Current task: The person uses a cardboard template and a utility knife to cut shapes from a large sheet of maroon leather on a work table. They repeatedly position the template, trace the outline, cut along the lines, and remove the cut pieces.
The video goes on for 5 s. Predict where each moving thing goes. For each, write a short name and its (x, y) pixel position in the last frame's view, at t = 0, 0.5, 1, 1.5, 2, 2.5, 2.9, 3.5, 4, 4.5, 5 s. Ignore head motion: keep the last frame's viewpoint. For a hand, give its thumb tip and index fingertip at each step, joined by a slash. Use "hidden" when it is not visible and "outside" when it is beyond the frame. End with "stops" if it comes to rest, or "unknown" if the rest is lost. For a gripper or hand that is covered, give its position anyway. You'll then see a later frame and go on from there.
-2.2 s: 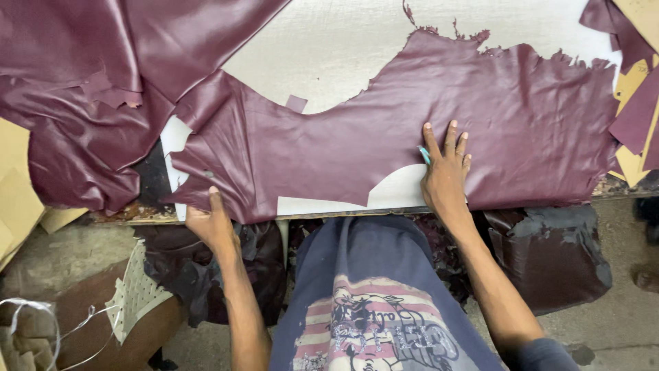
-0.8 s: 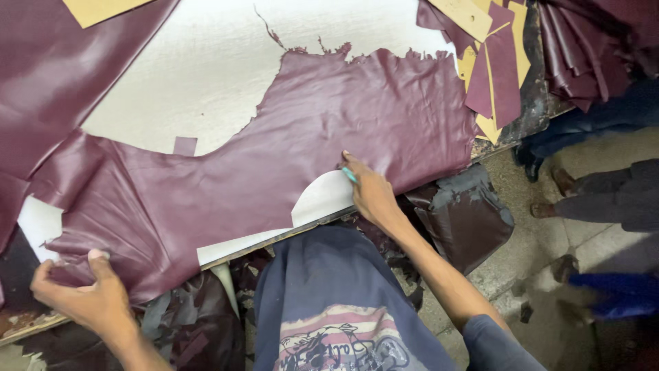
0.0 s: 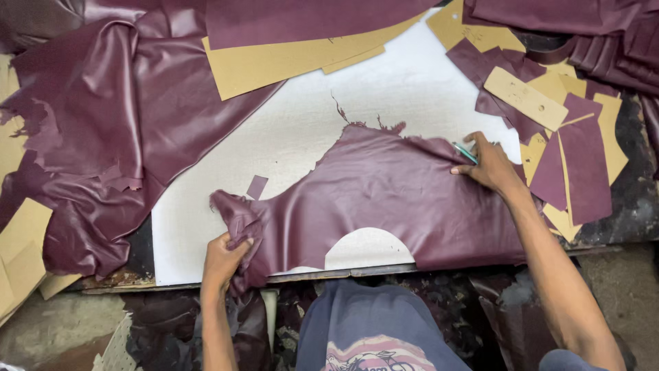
ragged maroon leather sheet: (386, 196) (310, 188) (320, 201) (324, 190) (336, 210) (336, 210) (326, 210) (342, 204) (323, 226) (321, 231) (313, 211)
teal utility knife: (465, 154) (344, 123) (483, 217) (479, 221) (484, 212) (487, 214) (483, 235) (307, 231) (367, 127) (361, 112) (386, 163)
notched rectangular cardboard template: (353, 60) (353, 60) (353, 60) (353, 60) (353, 60) (353, 60) (353, 60) (353, 60) (353, 60) (360, 90) (376, 126)
left hand: (250, 243)/(248, 239) outside/(193, 367) (197, 357)/(177, 357) (216, 252)/(213, 269) (231, 305)/(225, 308) (337, 211)/(316, 189) (352, 239)/(348, 211) (256, 189)/(241, 167) (269, 217)/(247, 209) (260, 225)/(258, 213) (256, 191)/(248, 187)
right hand: (452, 174)/(470, 147) (352, 128)/(316, 112) (458, 228)/(483, 224) (459, 228)/(484, 230) (469, 215)/(477, 222) (466, 209)/(477, 215) (479, 234)/(467, 222) (323, 231)/(291, 213) (357, 118)/(352, 121) (357, 88)/(357, 94) (390, 130)/(387, 133)

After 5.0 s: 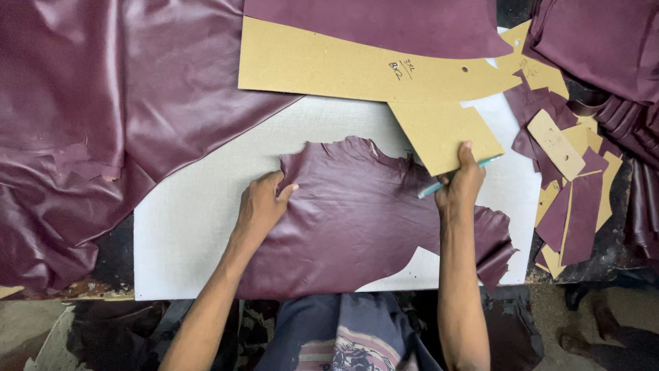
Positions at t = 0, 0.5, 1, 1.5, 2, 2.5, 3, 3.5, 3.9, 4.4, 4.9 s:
ragged maroon leather sheet: (360, 216) (352, 210) (346, 207) (352, 206) (341, 198) (353, 200) (381, 170) (432, 204) stops
teal utility knife: (453, 177) (497, 281) (480, 312) (484, 309) (467, 333) (455, 317) (417, 263) (424, 255) (407, 252) (408, 247) (397, 259)
notched rectangular cardboard template: (445, 132) (489, 204) (469, 230) (526, 220) (504, 239) (469, 221) (364, 207) (358, 194) (352, 191) (350, 191) (347, 198)
left hand: (295, 185)/(281, 176) (282, 161)/(267, 170) (222, 152)/(210, 151) (304, 191)/(298, 162) (385, 227)/(385, 196) (307, 196)/(299, 167) (263, 203)/(258, 177) (292, 213)/(291, 190) (296, 214)/(296, 189) (299, 216)/(299, 194) (292, 216)/(296, 195)
right hand: (468, 144)/(460, 145) (521, 260)/(509, 246) (497, 286)/(484, 281) (500, 287)/(490, 273) (468, 308)/(467, 292) (460, 291)/(458, 275) (404, 260)/(390, 256) (406, 251)/(409, 242) (393, 251)/(399, 239) (395, 249)/(402, 235) (389, 258)/(395, 246)

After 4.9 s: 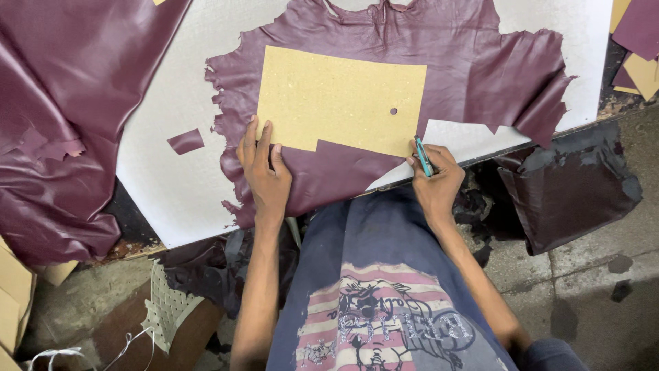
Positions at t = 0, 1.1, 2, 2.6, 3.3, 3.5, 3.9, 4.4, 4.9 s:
teal utility knife: (422, 157) (418, 149) (414, 146) (412, 145) (392, 225) (361, 248) (375, 229) (381, 231) (429, 158)
notched rectangular cardboard template: (342, 102) (336, 100) (410, 126) (331, 100) (318, 114) (313, 117) (316, 104) (314, 99) (345, 101)
left hand: (277, 146)/(269, 122) (272, 150)/(265, 132) (374, 221)/(374, 218) (294, 147)/(269, 129) (302, 148)/(279, 104) (300, 134)/(276, 100) (302, 142)/(274, 96) stops
right hand: (411, 158)/(416, 141) (408, 157)/(409, 129) (410, 167)/(413, 143) (410, 161)/(406, 129) (362, 205)/(367, 195) (348, 222)/(345, 210) (369, 201)/(367, 188) (360, 206)/(358, 194) (408, 159)/(413, 137)

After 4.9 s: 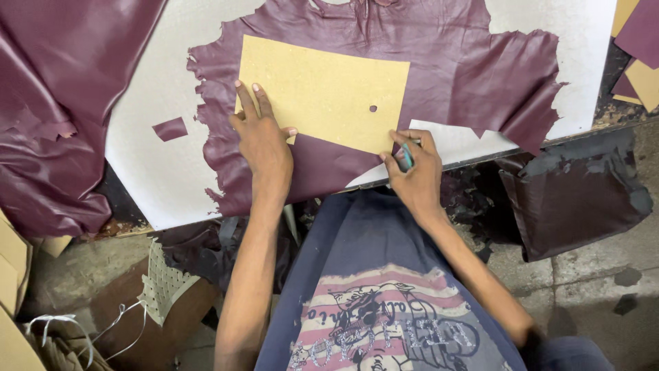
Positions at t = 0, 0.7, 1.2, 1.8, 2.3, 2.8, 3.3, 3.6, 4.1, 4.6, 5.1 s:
teal utility knife: (406, 157) (252, 114) (219, 66) (250, 49) (328, 51) (417, 65) (389, 161) (372, 165) (278, 165) (318, 175) (289, 191)
notched rectangular cardboard template: (323, 95) (301, 106) (291, 112) (282, 112) (289, 98) (303, 92) (299, 76) (317, 88) (332, 113) (332, 119) (323, 119)
left hand: (286, 133)/(255, 88) (332, 144)/(278, 99) (316, 143)/(274, 106) (323, 152)/(264, 90) (331, 147)/(264, 78) (342, 140)/(264, 70) (340, 123)/(255, 56) (268, 125)/(290, 60) (266, 131)/(301, 60) (262, 124)/(301, 66) (274, 147)/(291, 69)
right hand: (385, 157)/(390, 134) (277, 117)/(248, 102) (237, 123)/(215, 131) (253, 54)/(244, 41) (342, 70)/(321, 50) (427, 77)/(422, 63) (387, 160)/(392, 147) (376, 175)/(376, 152) (264, 174)/(240, 146) (305, 182)/(285, 152) (288, 176)/(295, 159)

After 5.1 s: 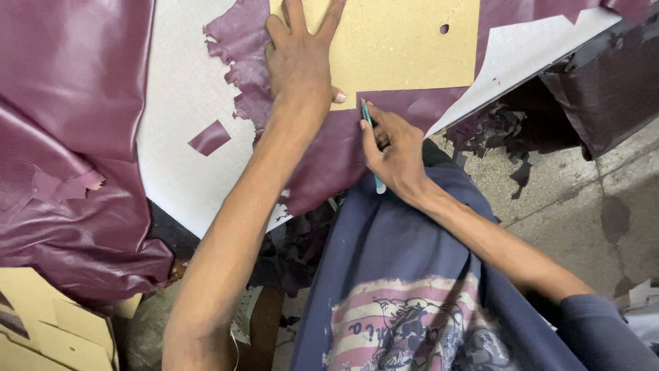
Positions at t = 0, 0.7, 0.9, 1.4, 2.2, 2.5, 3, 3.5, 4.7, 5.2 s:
ragged maroon leather sheet: (412, 108) (412, 108) (412, 108) (412, 108) (412, 108) (412, 108) (412, 108) outside outside outside
teal utility knife: (371, 139) (379, 120) (410, 84) (409, 78) outside outside hidden hidden outside outside
notched rectangular cardboard template: (386, 43) (376, 31) (374, 28) (370, 16) (335, 4) (204, 146) (148, 274) hidden hidden hidden
notched maroon leather panel: hidden hidden hidden hidden outside outside outside outside (339, 11) outside
left hand: (334, 97)/outside (337, 96)/outside (336, 94)/outside (324, 86)/outside (273, 22)/(258, 45) (220, 200)/(237, 184) (207, 300)/(219, 284) (247, 150)/(248, 139) (277, 39)/(237, 38) (315, 44)/(308, 3)
right hand: (365, 123)/(368, 101) (376, 116)/(375, 104) (400, 92)/(372, 71) (398, 94)/(371, 68) outside outside unknown

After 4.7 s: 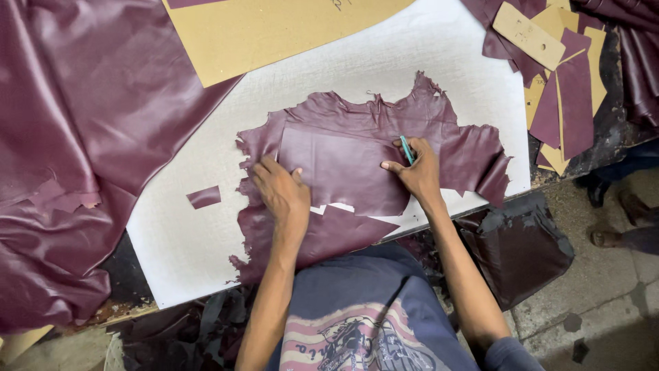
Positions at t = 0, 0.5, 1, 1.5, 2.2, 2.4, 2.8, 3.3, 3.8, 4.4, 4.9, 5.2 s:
ragged maroon leather sheet: (371, 124) (371, 124) (371, 124) (377, 134) (310, 140) (318, 143) (331, 152) (329, 147) (350, 147) (354, 151) (355, 153) (330, 154)
teal utility knife: (408, 150) (389, 167) outside (541, 135) (457, 151) (486, 144) (466, 149) (481, 149) (616, 122) (604, 129) (590, 138) (406, 186)
notched maroon leather panel: (345, 170) (382, 170) outside hidden hidden hidden hidden hidden hidden hidden hidden hidden
curved cardboard template: (596, 67) (596, 67) (596, 67) (596, 67) (596, 67) (596, 67) (596, 67) (596, 67) (596, 67) (640, 64) (587, 79) (405, 142)
left hand: (298, 170)/(274, 161) (343, 184)/(347, 166) (309, 163)/(305, 152) (277, 117)/(282, 111) (325, 161)/(308, 153) (333, 164)/(312, 155) (353, 148)/(338, 120) (380, 156)/(364, 127) (479, 195)/(486, 179) (442, 178)/(436, 150) (322, 145)/(314, 121) (314, 149)/(309, 125)
right hand: (382, 166)/(399, 147) (369, 182)/(369, 144) outside (530, 124)/(511, 131) (443, 162)/(458, 160) (464, 146)/(471, 147) (462, 141)/(464, 149) (479, 141)/(480, 143) (581, 118)/(611, 121) (593, 98)/(593, 98) (549, 128)/(554, 108) (404, 185)/(398, 160)

